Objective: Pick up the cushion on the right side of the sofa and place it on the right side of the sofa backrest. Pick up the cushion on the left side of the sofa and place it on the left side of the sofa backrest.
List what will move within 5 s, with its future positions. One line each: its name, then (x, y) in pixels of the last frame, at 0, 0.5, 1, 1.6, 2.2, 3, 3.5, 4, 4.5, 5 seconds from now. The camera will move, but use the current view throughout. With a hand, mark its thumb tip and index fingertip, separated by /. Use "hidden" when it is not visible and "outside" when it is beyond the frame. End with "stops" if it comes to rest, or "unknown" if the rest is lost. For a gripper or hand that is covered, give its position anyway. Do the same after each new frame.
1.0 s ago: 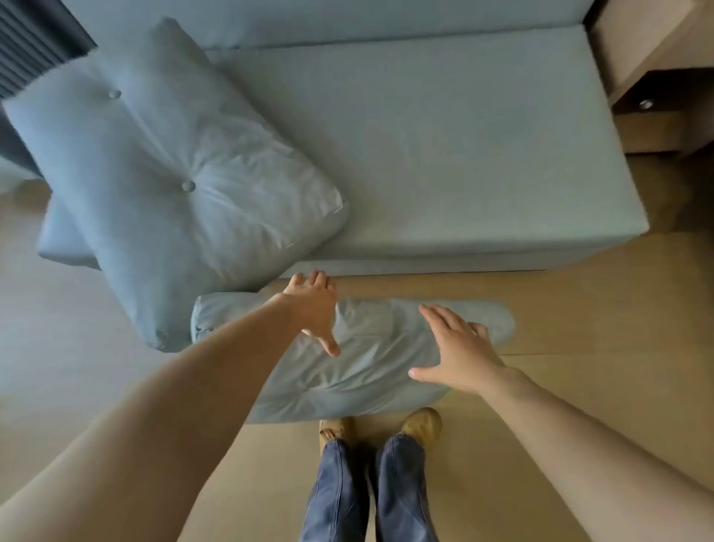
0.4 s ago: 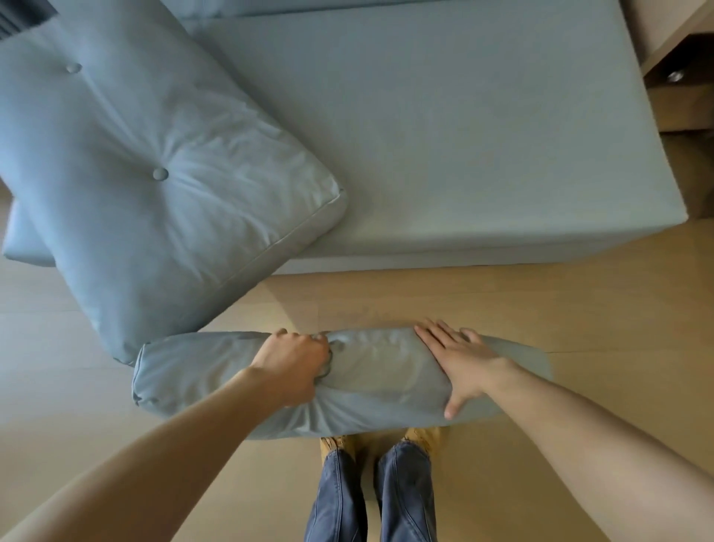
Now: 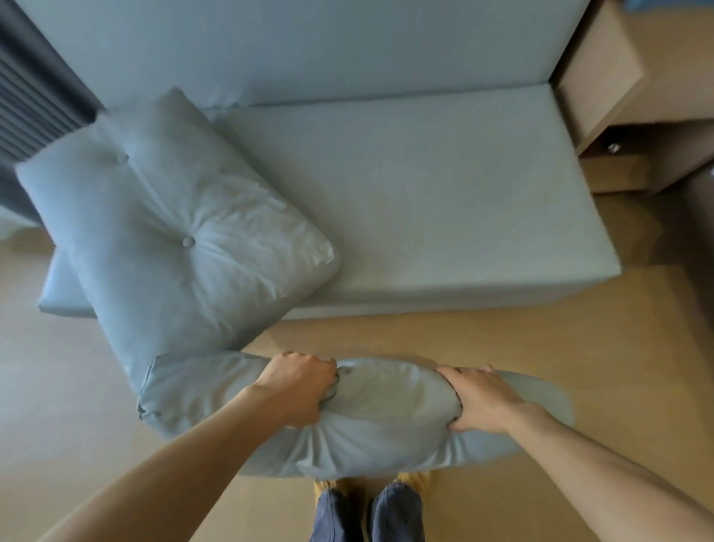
gray buttoned cushion: (363, 413) (596, 236) outside outside (478, 33) (480, 43) stops
gray buttoned cushion: (173, 229) (173, 229) (173, 229) (173, 229) (173, 229) (173, 229) (173, 229) (173, 229) (227, 303) (236, 288)
left hand: (313, 393)/(324, 372) (493, 188)/(496, 104) outside outside outside outside (151, 90)/(126, 60) (175, 109)/(172, 83) (198, 134)/(205, 112) (178, 147)/(201, 155)
right hand: (449, 431)/(433, 375) outside outside outside outside (426, 4)/outside (226, 130)/(246, 107) (236, 160)/(279, 158) (233, 201)/(265, 204) (222, 211)/(247, 195)

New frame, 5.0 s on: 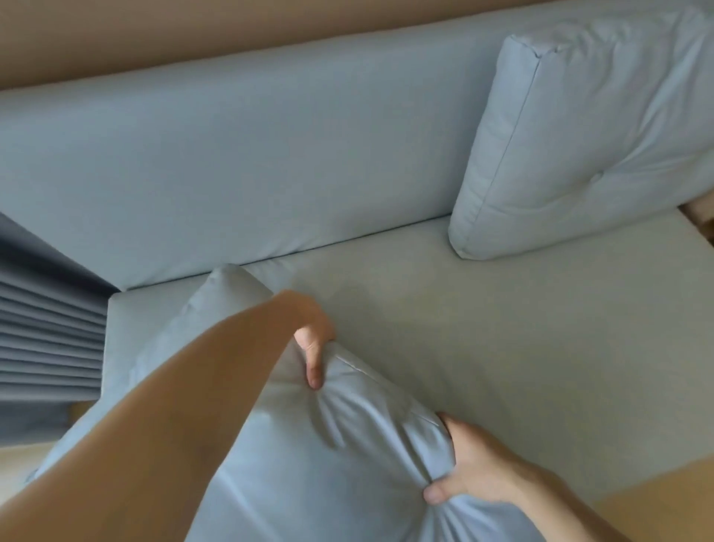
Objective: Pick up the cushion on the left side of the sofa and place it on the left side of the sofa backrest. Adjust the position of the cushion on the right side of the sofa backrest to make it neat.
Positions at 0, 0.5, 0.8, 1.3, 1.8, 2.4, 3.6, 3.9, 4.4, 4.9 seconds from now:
gray buttoned cushion: (614, 140) (614, 140) (614, 140) (614, 140) (614, 140) (614, 140) (614, 140) (614, 140) (608, 145) (581, 154)
gray buttoned cushion: (307, 453) (226, 434) (178, 253) (275, 221) (275, 223) (288, 228) (267, 228) stops
left hand: (310, 392)/(320, 370) (52, 373)/(51, 322) outside (163, 185)/(128, 106) (198, 191)/(137, 82) (15, 149)/outside outside outside outside (688, 76)/(696, 18)
right hand: (429, 504)/(419, 430) (347, 423)/(349, 299) (257, 171)/(223, 32) (337, 177)/(312, 76) (339, 165)/(306, 58) (358, 164)/(341, 53) outside outside outside outside

